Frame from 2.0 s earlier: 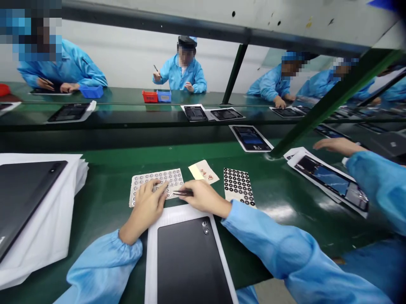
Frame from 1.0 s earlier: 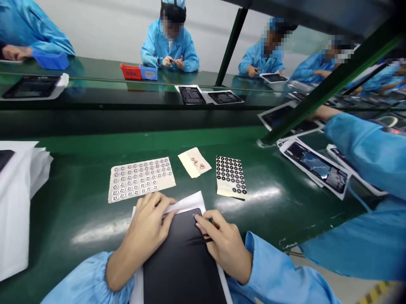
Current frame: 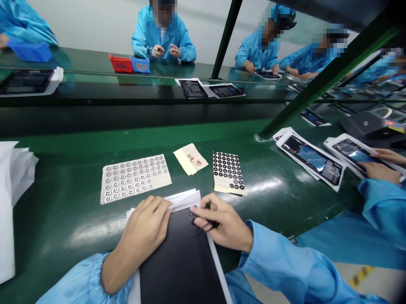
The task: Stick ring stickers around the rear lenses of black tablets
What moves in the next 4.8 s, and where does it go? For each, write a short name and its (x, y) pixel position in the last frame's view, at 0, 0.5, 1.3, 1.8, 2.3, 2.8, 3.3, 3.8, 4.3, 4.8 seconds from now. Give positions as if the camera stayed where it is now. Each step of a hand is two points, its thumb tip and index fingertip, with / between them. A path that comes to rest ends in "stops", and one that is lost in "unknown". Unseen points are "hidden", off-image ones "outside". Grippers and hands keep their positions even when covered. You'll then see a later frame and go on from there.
black tweezers: (211, 221) (209, 203) (223, 199) (234, 208) (217, 217) (203, 213) (199, 209) (198, 212) (204, 209) (230, 203)
black tablet on white foam sheet: (178, 262) (179, 264) (181, 259) outside outside stops
left hand: (170, 208)/(170, 211) (169, 208)/(171, 209) (155, 221)/(160, 214) outside (92, 203)/(92, 193) (186, 225)/(189, 217) (187, 211)/(192, 214) (190, 213)/(195, 213) (190, 210)/(191, 213) (199, 158)/(199, 162)
right hand: (200, 215)/(193, 205) (189, 210)/(202, 218) (202, 206)/(207, 206) (213, 213)/(206, 194) (213, 219)/(206, 215) (205, 218)/(204, 218) (203, 210)/(202, 211) (207, 217)/(202, 212) (213, 215)/(209, 206) (241, 195)/(233, 194)

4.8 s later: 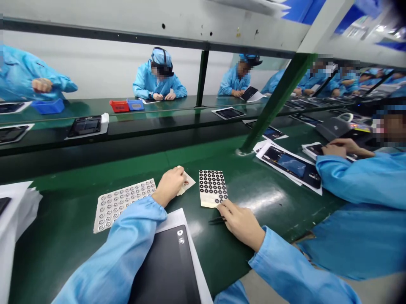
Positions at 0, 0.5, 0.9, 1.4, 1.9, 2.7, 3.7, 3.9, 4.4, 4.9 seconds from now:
black tweezers: (218, 220) (227, 208) (245, 189) (187, 260) (190, 257) (140, 204) (189, 251) (190, 249) (190, 249) (203, 222)
left hand: (184, 179)/(185, 183) (224, 201)/(223, 205) (221, 205)/(222, 204) (167, 223)/(165, 234) (141, 212)/(143, 210) (134, 215)/(138, 205) (162, 237)/(166, 230) (163, 236)/(166, 230) (163, 237)/(166, 231) (157, 226)/(157, 229)
right hand: (226, 210)/(220, 211) (222, 205)/(216, 203) (234, 187)/(233, 193) (185, 246)/(183, 241) (185, 250)/(180, 247) (141, 209)/(141, 207) (195, 245)/(179, 234) (195, 244)/(179, 236) (187, 241)/(179, 231) (192, 219)/(187, 216)

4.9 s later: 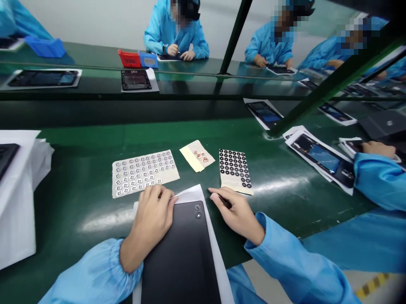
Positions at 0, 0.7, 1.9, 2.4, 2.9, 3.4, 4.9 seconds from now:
black tweezers: (224, 201) (214, 201) (233, 217) (337, 184) (333, 174) hidden outside
black tablet on white foam sheet: (179, 255) (181, 251) (176, 236) hidden hidden hidden hidden
black tablet on white foam sheet: (324, 160) (324, 160) (324, 160) (324, 160) (323, 149) (332, 173) (386, 235)
right hand: (212, 197)/(205, 193) (196, 205)/(208, 215) (219, 217)/(208, 204) (333, 185)/(339, 181) (326, 173)/(330, 174) (331, 204)/(327, 206) outside

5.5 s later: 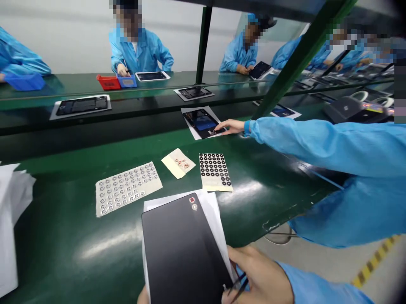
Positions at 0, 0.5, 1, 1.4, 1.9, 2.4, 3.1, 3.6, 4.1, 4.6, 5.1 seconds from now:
black tweezers: (238, 286) (188, 217) (189, 207) (183, 204) (185, 206) (217, 200) (226, 181) (233, 172) (217, 216) (187, 235) (153, 191)
sheet of black ring stickers: (215, 171) (215, 171) (215, 171) (215, 171) (215, 171) (215, 171) (216, 161) (216, 169) stops
right hand: (225, 293)/(215, 263) (191, 219)/(192, 214) (188, 208)/(190, 207) (186, 205)/(189, 204) (191, 214)/(186, 208) (213, 193)/(212, 194) (222, 179)/(220, 182) (221, 175)/(226, 181) (212, 205)/(206, 208) (186, 223)/(181, 215) (150, 196)/(147, 196)

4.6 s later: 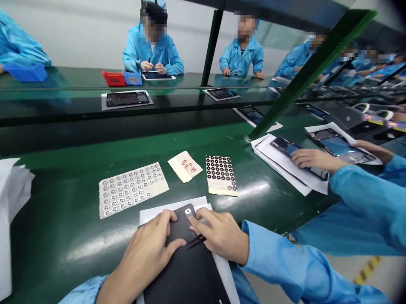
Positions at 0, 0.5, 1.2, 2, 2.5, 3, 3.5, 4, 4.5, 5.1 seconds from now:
black tweezers: (196, 241) (160, 192) (198, 211) (197, 223) (200, 203) (200, 227) (200, 229) (206, 211) (224, 195) (232, 208)
black tablet on white foam sheet: (184, 260) (184, 260) (184, 260) (184, 260) (184, 260) (184, 260) (184, 260) (184, 260) (193, 249) (192, 252)
left hand: (181, 240)/(176, 224) (135, 196)/(141, 184) (147, 204)/(152, 195) (164, 210)/(164, 215) (163, 211)/(164, 215) (164, 211)/(165, 215) (165, 212)/(165, 215) (163, 210)/(164, 214) (144, 211)/(152, 204) (154, 217)/(163, 215)
right hand: (194, 228)/(189, 219) (157, 197)/(154, 197) (194, 209)/(189, 213) (203, 218)/(187, 215) (189, 209)/(189, 210) (200, 218)/(190, 213) (199, 216)/(188, 210) (193, 211)/(189, 205) (207, 195)/(207, 198) (215, 207)/(213, 210)

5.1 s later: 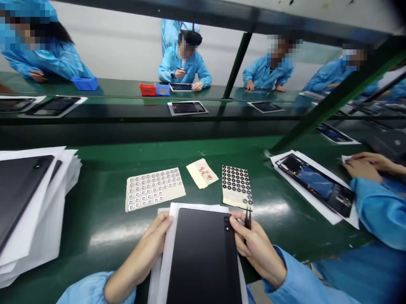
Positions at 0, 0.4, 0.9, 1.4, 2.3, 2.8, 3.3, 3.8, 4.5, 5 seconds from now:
black tweezers: (248, 220) (236, 208) (241, 210) (239, 213) (238, 217) (233, 216) (223, 234) (222, 231) (220, 225) (219, 226)
black tablet on white foam sheet: (204, 257) (201, 254) (204, 246) (205, 245) (205, 255) (140, 209) (70, 160) hidden hidden hidden
left hand: (173, 214)/(180, 215) (179, 221)/(183, 218) (181, 221)/(181, 218) (184, 219)/(181, 214) (183, 226)/(183, 219) unknown
right hand: (231, 216)/(228, 219) (222, 206)/(218, 202) (229, 203)/(230, 217) (220, 211)/(226, 223) (219, 221)/(217, 215) (234, 217)/(227, 223) (227, 234)/(223, 232) (225, 231)/(223, 233) (225, 225)/(223, 225) (229, 237)/(220, 228)

